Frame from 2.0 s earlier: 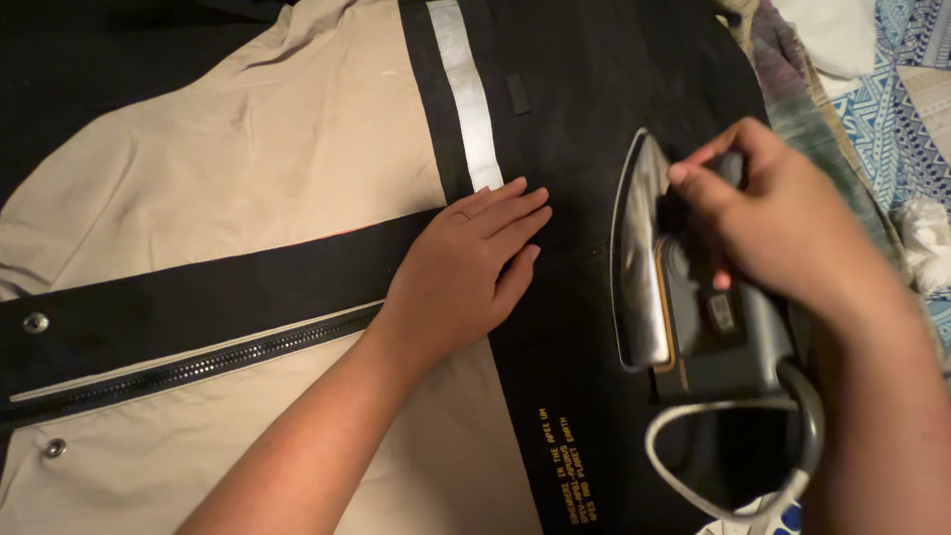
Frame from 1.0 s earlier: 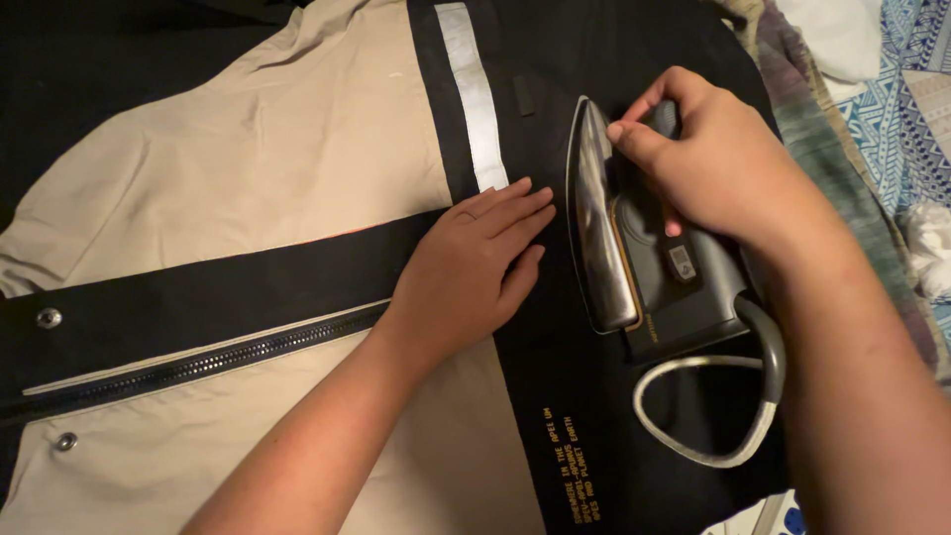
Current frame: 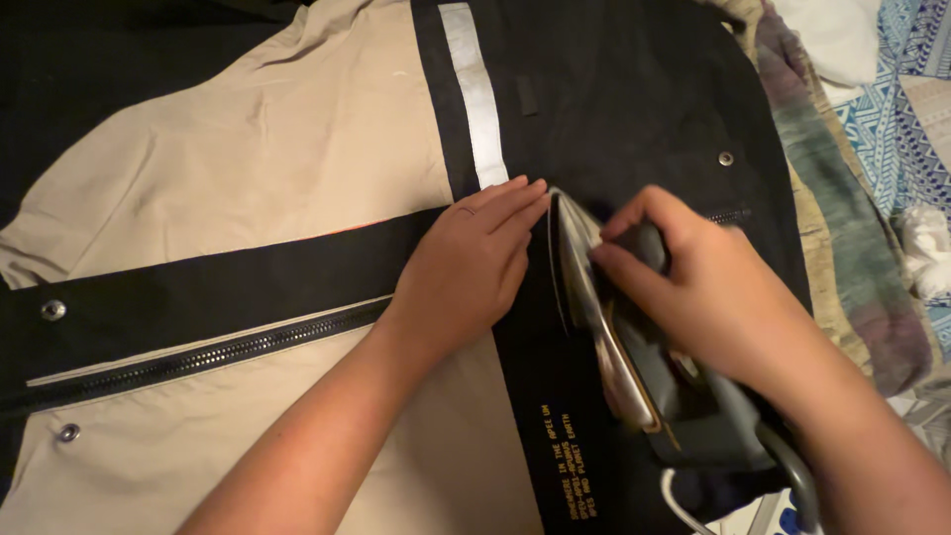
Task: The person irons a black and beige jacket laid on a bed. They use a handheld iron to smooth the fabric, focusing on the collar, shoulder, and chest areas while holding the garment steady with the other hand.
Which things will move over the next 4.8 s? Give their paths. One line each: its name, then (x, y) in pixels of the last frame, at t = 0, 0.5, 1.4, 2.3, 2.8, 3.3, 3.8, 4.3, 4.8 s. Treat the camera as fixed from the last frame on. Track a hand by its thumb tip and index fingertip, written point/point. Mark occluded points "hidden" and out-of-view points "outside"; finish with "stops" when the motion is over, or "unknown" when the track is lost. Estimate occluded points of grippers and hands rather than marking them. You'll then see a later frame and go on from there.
grey and chrome clothes iron: (657, 342) (626, 260) (665, 264) (690, 292) (709, 361) (709, 291) (731, 319) (738, 318) (733, 332)
right hand: (597, 256)/(620, 251) (579, 165)/(599, 164) (643, 164)/(664, 159) (681, 196)/(702, 186) (703, 275)/(725, 263) (716, 188)/(743, 183) (737, 221)/(764, 218) (760, 214)/(791, 216) (751, 232)/(769, 237)

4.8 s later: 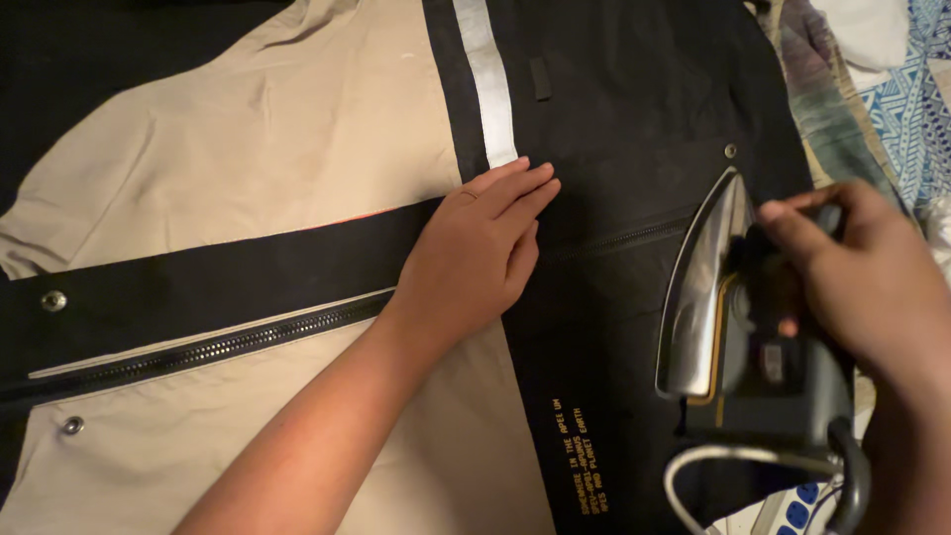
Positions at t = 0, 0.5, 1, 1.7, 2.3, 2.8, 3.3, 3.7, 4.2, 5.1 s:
grey and chrome clothes iron: (746, 320) (736, 293) (733, 286) (700, 304) (678, 248) (687, 332) (657, 255) (666, 284) (672, 319) (664, 276)
left hand: (532, 225)/(553, 186) (533, 225)/(554, 186) (531, 225)/(556, 184) (529, 229)/(561, 191) (525, 237)/(564, 206) (525, 239)/(559, 210) (525, 242)/(560, 216) (524, 240)/(557, 212) (525, 240)/(558, 212) (524, 230)/(555, 190)
right hand: (769, 215)/(787, 220) (746, 189)/(769, 192) (734, 184)/(747, 181) (680, 202)/(699, 202) (647, 142)/(670, 150) (647, 252)/(664, 241) (615, 145)/(637, 151) (617, 192)/(645, 194) (626, 227)/(648, 229) (613, 187)/(637, 185)

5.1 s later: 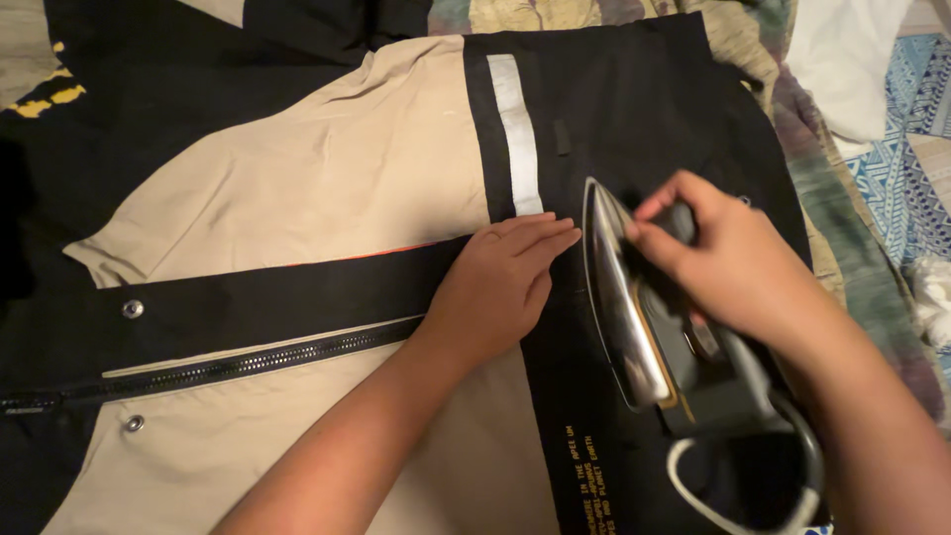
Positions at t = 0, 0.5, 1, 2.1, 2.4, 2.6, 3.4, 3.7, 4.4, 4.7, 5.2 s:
grey and chrome clothes iron: (673, 312) (695, 353) (666, 276) (716, 402) (697, 360) (701, 346) (754, 343) (763, 307) (760, 419) (750, 370) (727, 318)
left hand: (547, 267)/(576, 233) (532, 263)/(574, 222) (542, 269)/(574, 228) (560, 271)/(576, 234) (568, 280)/(576, 232) stops
right hand: (627, 232)/(648, 231) (656, 268)/(676, 262) (639, 185)/(652, 183) (685, 324)/(699, 315) (658, 281)/(676, 275) (674, 263)/(695, 257) (772, 248)/(806, 247) (785, 212)/(802, 221) (746, 328)/(763, 324) (738, 289)/(755, 280) (728, 221)/(748, 224)

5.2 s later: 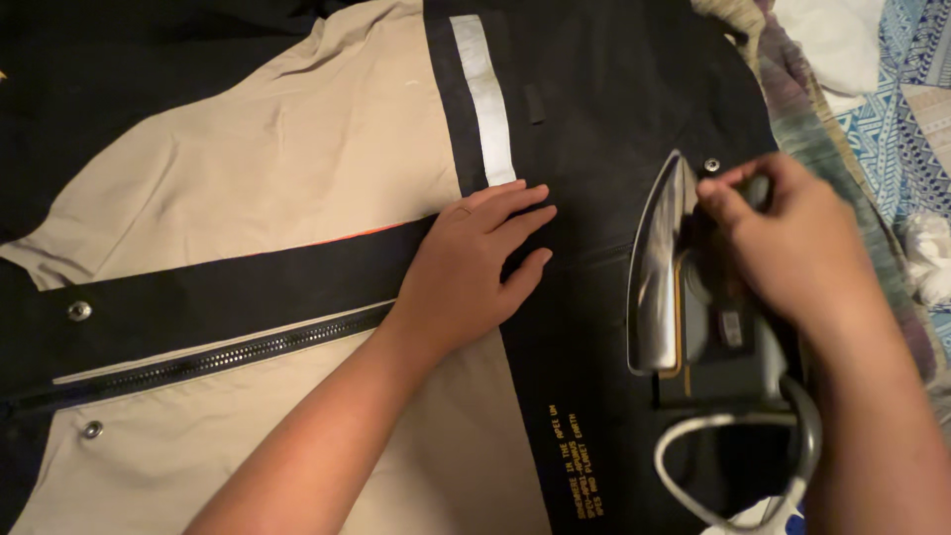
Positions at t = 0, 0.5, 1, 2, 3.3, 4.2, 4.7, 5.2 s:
grey and chrome clothes iron: (706, 294) (697, 262) (689, 331) (663, 338) (512, 281) (412, 286) (509, 265) (375, 295)
left hand: (541, 255)/(547, 213) (539, 258)/(547, 216) (540, 252)/(548, 212) (513, 239)/(532, 195) (254, 262)/(211, 268) (194, 243)/(192, 284) (186, 246)/(195, 277) (180, 246)/(188, 280)
right hand: (707, 193)/(728, 195) (691, 165)/(709, 165) (639, 264)/(655, 258) (598, 275)/(632, 258) (450, 288)/(475, 253) (340, 284)/(365, 247) (441, 251)/(466, 230) (298, 299)/(329, 263)

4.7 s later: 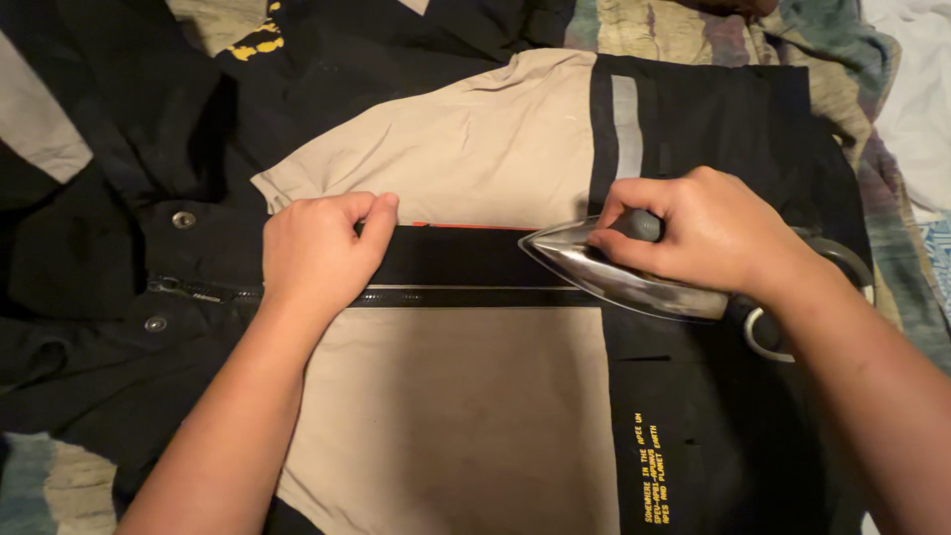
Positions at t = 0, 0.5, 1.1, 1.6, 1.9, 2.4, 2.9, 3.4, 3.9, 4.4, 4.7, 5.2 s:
grey and chrome clothes iron: (646, 267) (544, 264) (684, 268) (566, 267) (465, 265) (463, 264) (581, 267) (698, 267) (605, 266) (571, 275) (705, 264) (705, 265)
left hand: (391, 200)/(379, 227) (388, 199)/(375, 228) (392, 209)/(380, 226) (379, 193)/(379, 218) (277, 167)/(312, 183) (304, 168)/(330, 181) (395, 209)/(383, 215) (409, 214)/(373, 231) (383, 209)/(362, 234) stops
right hand: (592, 245)/(611, 234) (486, 253)/(512, 232) (643, 240)/(656, 229) (519, 263)/(535, 241) (392, 252)/(422, 236) (387, 248)/(414, 230) (537, 247)/(557, 229) (659, 240)/(676, 229) (559, 257)/(571, 236) (523, 266)/(529, 246) (672, 227)/(677, 217) (680, 238)/(680, 229)

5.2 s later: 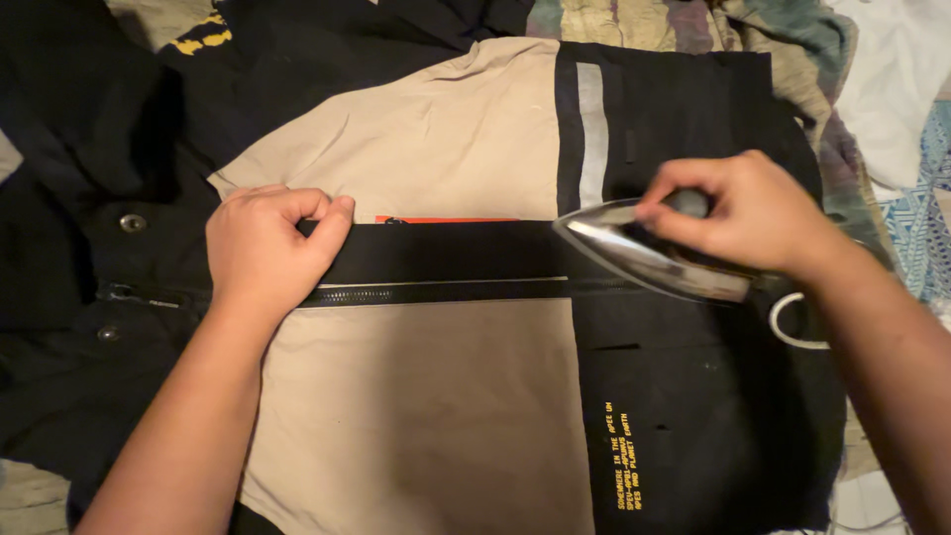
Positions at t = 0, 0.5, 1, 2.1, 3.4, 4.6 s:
grey and chrome clothes iron: (672, 247) (485, 272) (545, 266) (706, 225) (372, 304) (263, 322)
left hand: (344, 202)/(326, 224) (329, 190)/(321, 225) (325, 188)/(315, 223) (313, 320)/(307, 300) (68, 292)/(33, 308) (67, 321)/(61, 332)
right hand: (647, 221)/(647, 211) (418, 262)/(441, 252) (496, 250)/(513, 233) (676, 202)/(695, 184) (278, 307)/(312, 271) (151, 327)/(191, 298)

